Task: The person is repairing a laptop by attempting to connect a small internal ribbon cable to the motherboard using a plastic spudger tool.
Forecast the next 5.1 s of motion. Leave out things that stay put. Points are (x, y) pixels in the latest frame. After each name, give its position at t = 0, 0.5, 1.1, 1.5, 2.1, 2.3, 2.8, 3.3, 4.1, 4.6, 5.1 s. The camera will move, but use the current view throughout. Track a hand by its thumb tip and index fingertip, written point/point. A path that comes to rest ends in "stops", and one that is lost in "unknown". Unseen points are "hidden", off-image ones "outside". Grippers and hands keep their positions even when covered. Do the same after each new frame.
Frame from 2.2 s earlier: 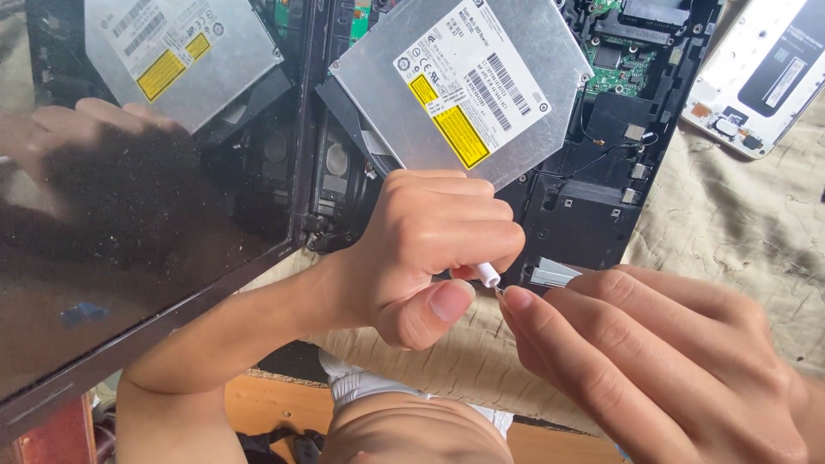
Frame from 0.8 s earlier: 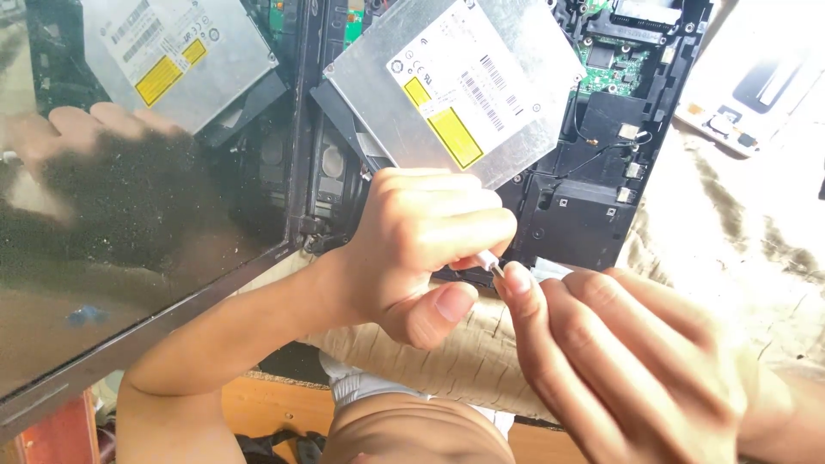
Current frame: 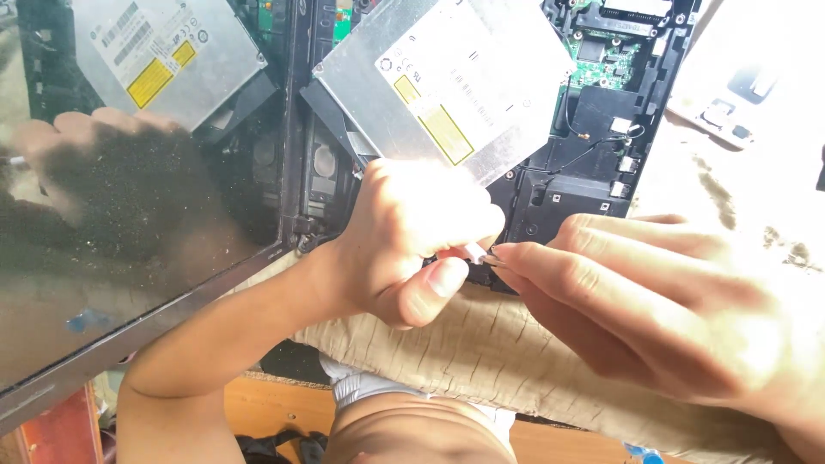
white screwdriver handle: (473, 251) (456, 268) (440, 270) (426, 281) (419, 281) (404, 280) (411, 277) (430, 271) (444, 261) (458, 217) (459, 215)
small metal screwdriver bit: (491, 259) (632, 133) (641, 128) (635, 122) (634, 115) (634, 115) (623, 125) (605, 120) (570, 111) hidden hidden
left hand: (465, 273)/(489, 246) (445, 275)/(451, 275) (429, 267)/(447, 276) (420, 274)/(423, 285) (408, 276)/(416, 287) (349, 287)/(409, 294) (366, 280)/(413, 290) (400, 291)/(424, 278) (433, 306)/(433, 267) (484, 237)/(436, 240) (490, 233)/(440, 235)
right hand: (516, 263)/(518, 246) (646, 134)/(650, 144) (652, 134)/(668, 148) (648, 131)/(661, 134) (648, 133)/(662, 130) (648, 131)/(660, 131) (660, 130)/(658, 146) (641, 174)/(644, 186) (615, 135)/(602, 137) (591, 119)/(606, 68) (593, 121)/(609, 74)

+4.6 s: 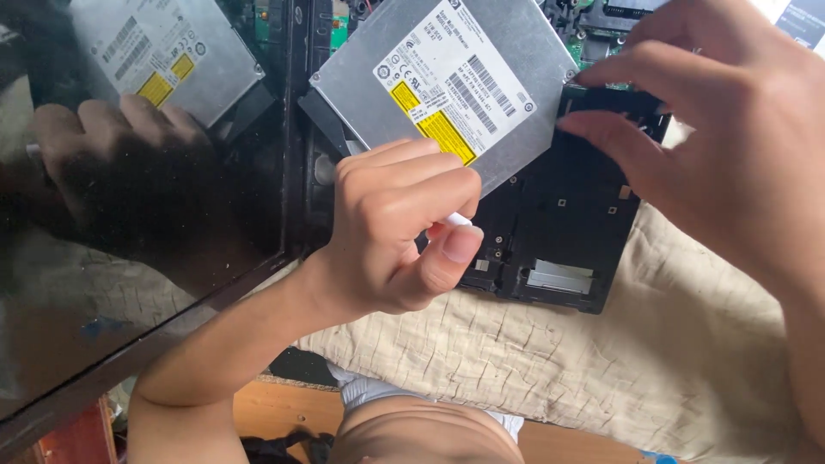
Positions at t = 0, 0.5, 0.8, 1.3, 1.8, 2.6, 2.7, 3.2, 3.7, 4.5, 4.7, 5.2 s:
white screwdriver handle: (456, 220) (457, 219) (457, 220) hidden hidden (461, 218) (463, 217) (475, 216) (485, 215) (488, 199) (489, 201) (457, 131)
small metal screwdriver bit: hidden hidden hidden hidden hidden hidden hidden (530, 187) (496, 219) (508, 200) (507, 203) (471, 110)
left hand: (480, 238)/(437, 243) (486, 235)/(440, 239) (486, 235)/(437, 244) (471, 223)/(441, 236) (476, 224)/(437, 238) (453, 192)/(442, 234) (456, 194)/(445, 232) (469, 176)/(446, 217) (479, 184)/(470, 206) (485, 178)/(473, 194) (485, 177)/(472, 199) (443, 144)/(473, 162)
right hand: (585, 124)/(597, 76) (587, 126)/(599, 82) (588, 116)/(593, 96) (585, 108)/(594, 94) (584, 95)/(603, 84) (597, 69)/(612, 45) (591, 77)/(611, 47) (567, 186)/(587, 192) (523, 231)/(538, 220) (540, 216)/(544, 186) (542, 212)/(535, 194) (555, 182)/(555, 112)

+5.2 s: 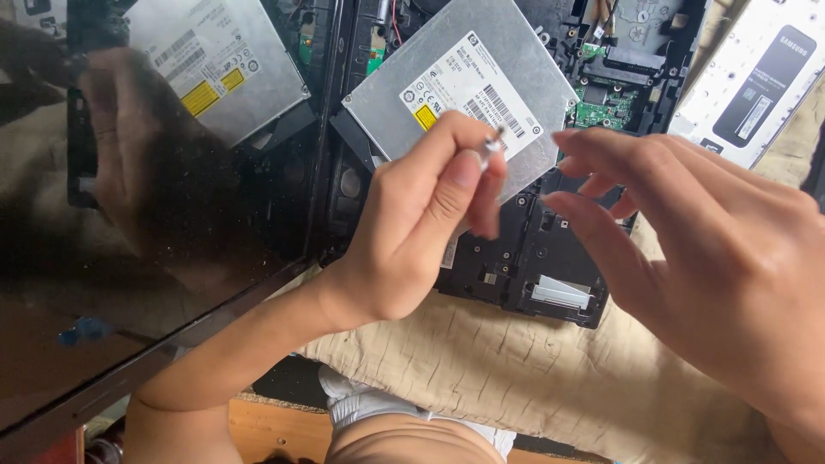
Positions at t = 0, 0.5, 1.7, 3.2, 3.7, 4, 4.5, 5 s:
white screwdriver handle: (489, 151) (501, 170) (553, 149) (619, 145) (547, 208) (537, 207) hidden hidden
small metal screwdriver bit: (499, 134) (453, 134) (471, 132) hidden hidden hidden hidden hidden
silver optical drive with yellow label: (460, 98) (460, 98) (460, 98) (463, 107) (475, 71) stops
left hand: (477, 161)/(499, 179) (469, 167)/(494, 141) (460, 148)/(480, 122) (505, 182)/(522, 105) (473, 149)/(479, 78) stops
right hand: (567, 202)/(570, 140) (518, 208)/(540, 105) (576, 178)/(610, 100) (631, 143)/(600, 107) (563, 181)/(556, 177) (552, 189)/(553, 183) (561, 198)/(537, 184) (566, 214)/(526, 204)

